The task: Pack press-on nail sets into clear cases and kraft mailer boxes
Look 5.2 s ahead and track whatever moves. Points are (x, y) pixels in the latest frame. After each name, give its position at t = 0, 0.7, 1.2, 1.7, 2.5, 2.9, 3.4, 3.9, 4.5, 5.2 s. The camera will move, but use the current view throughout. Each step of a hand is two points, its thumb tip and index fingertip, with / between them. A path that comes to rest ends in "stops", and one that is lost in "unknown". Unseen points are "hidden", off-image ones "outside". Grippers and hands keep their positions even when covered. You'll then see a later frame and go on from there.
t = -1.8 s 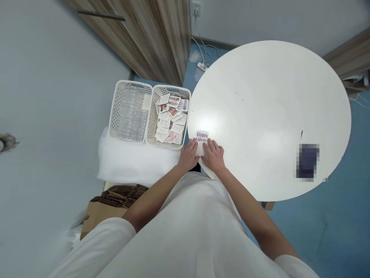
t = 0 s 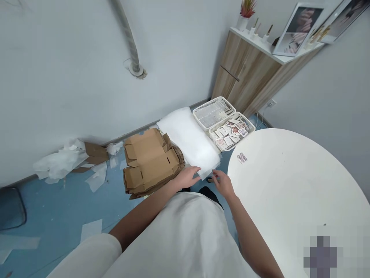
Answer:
clear hinged plastic case: hidden hidden hidden hidden (215, 117) (218, 143) (241, 183) (274, 215) (286, 225) (289, 221)
left hand: (201, 178)/(202, 170) (203, 149)/(203, 143) (215, 125)/(216, 118) (217, 123)/(216, 117) (214, 120)/(211, 113) (211, 142)/(212, 140) (236, 176)/(236, 174) (278, 209)/(275, 204) (298, 219)/(293, 210) (276, 225)/(293, 212)
right hand: (214, 176)/(211, 171) (216, 140)/(215, 137) (220, 120)/(220, 116) (218, 120)/(218, 117) (220, 118)/(221, 117) (226, 145)/(227, 144) (253, 192)/(250, 187) (289, 225)/(283, 218) (296, 236)/(291, 236) (296, 238)/(294, 235)

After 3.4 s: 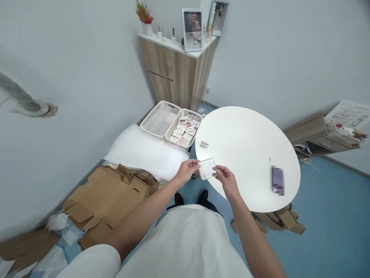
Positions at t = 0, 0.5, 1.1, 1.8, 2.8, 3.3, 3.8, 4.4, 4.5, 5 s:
clear hinged plastic case: (207, 168) (237, 176) (246, 177) (247, 174) (253, 174) (253, 175) (254, 177) stops
left hand: (201, 166)/(201, 163) (239, 170)/(237, 167) (253, 168)/(248, 163) (243, 182)/(248, 165) (254, 183)/(253, 165) (253, 185)/(251, 166) (256, 186)/(253, 167) (256, 185)/(253, 167) (258, 185)/(254, 165) (259, 184)/(256, 166)
right hand: (218, 170)/(215, 167) (249, 177)/(245, 174) (257, 180)/(255, 182) (256, 181)/(256, 180) (258, 185)/(260, 173) (257, 187)/(259, 175) (258, 187)/(260, 175) (256, 186)/(259, 175) (256, 184)/(260, 175) (258, 179)/(262, 172)

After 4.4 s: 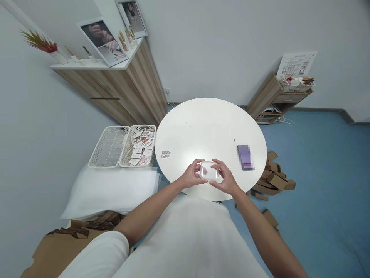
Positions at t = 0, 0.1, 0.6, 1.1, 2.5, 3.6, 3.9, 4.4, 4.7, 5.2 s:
clear hinged plastic case: (209, 171) (209, 170) (211, 170) (208, 171) (210, 168) (209, 162) stops
left hand: (208, 183)/(206, 162) (209, 182)/(206, 161) (209, 181)/(208, 161) (204, 176)/(203, 164) (206, 175)/(204, 168) (207, 179)/(202, 165) (194, 178)/(193, 168) (162, 166)/(163, 160) (161, 162)/(163, 154) (162, 160)/(165, 153)
right hand: (211, 182)/(212, 169) (211, 181)/(212, 169) (210, 175)/(213, 165) (214, 166)/(213, 162) (213, 179)/(216, 170) (216, 175)/(216, 163) (216, 170)/(220, 163) (187, 175)/(188, 168) (178, 170)/(178, 163) (172, 162)/(173, 152)

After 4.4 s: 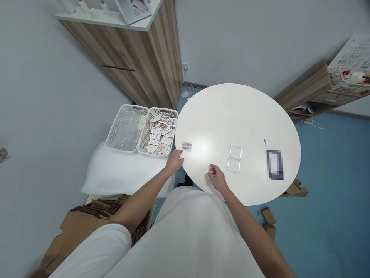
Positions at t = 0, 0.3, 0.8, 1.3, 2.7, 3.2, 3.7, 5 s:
white card of purple press-on nails: (187, 147) (187, 147) (188, 148) (188, 148) (235, 169) (232, 166) (233, 166) (223, 188)
clear hinged plastic case: (234, 161) (234, 161) (234, 161) (234, 161) (234, 161) (234, 161) (233, 163) (224, 184)
left hand: (183, 160)/(183, 153) (181, 155)/(183, 145) (181, 152)/(185, 145) (180, 153)/(186, 144) (230, 175)/(232, 163) (227, 172)/(230, 160) (227, 172)/(230, 159) (219, 182)/(216, 179)
right hand: (210, 174)/(210, 167) (200, 166)/(199, 159) (192, 155)/(194, 145) (191, 155)/(193, 145) (238, 177)/(239, 164) (237, 174)/(236, 162) (238, 174)/(237, 161) (238, 185)/(233, 177)

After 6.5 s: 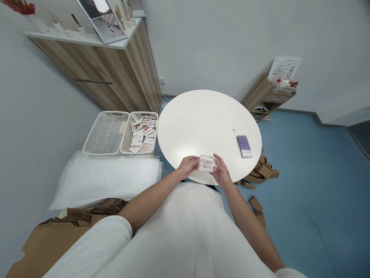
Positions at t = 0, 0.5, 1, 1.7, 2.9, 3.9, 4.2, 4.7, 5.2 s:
white card of purple press-on nails: (206, 164) (208, 159) (221, 156) (220, 155) (167, 142) (166, 137) stops
clear hinged plastic case: (207, 163) (208, 158) (221, 156) (221, 154) (167, 141) (166, 137) stops
left hand: (201, 159)/(199, 160) (201, 155)/(201, 156) (218, 162)/(214, 156) (218, 161)/(212, 153) (167, 147)/(162, 143) (171, 150)/(160, 142) (174, 158)/(167, 152) (168, 181)/(164, 176) (143, 198)/(140, 191)
right hand: (218, 160)/(214, 156) (216, 162)/(216, 158) (228, 160)/(228, 157) (226, 158)/(227, 156) (173, 146)/(173, 141) (172, 151)/(177, 139) (181, 157)/(181, 145) (183, 172)/(179, 167) (156, 188)/(153, 181)

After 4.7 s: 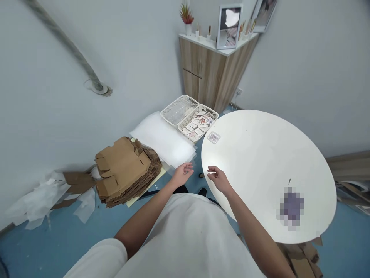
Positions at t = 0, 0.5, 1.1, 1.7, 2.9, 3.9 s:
white foam wrapping sheet: (163, 141) (163, 141) (163, 141) (159, 140) (167, 144) (225, 164)
left hand: (194, 171)/(193, 165) (172, 168)/(173, 161) (172, 152)/(171, 148) (171, 143)/(171, 144) (172, 150)/(171, 147) (223, 177)/(219, 159)
right hand: (209, 175)/(208, 168) (183, 169)/(184, 162) (176, 154)/(181, 147) (173, 149)/(173, 140) (182, 143)/(175, 139) (244, 188)/(254, 177)

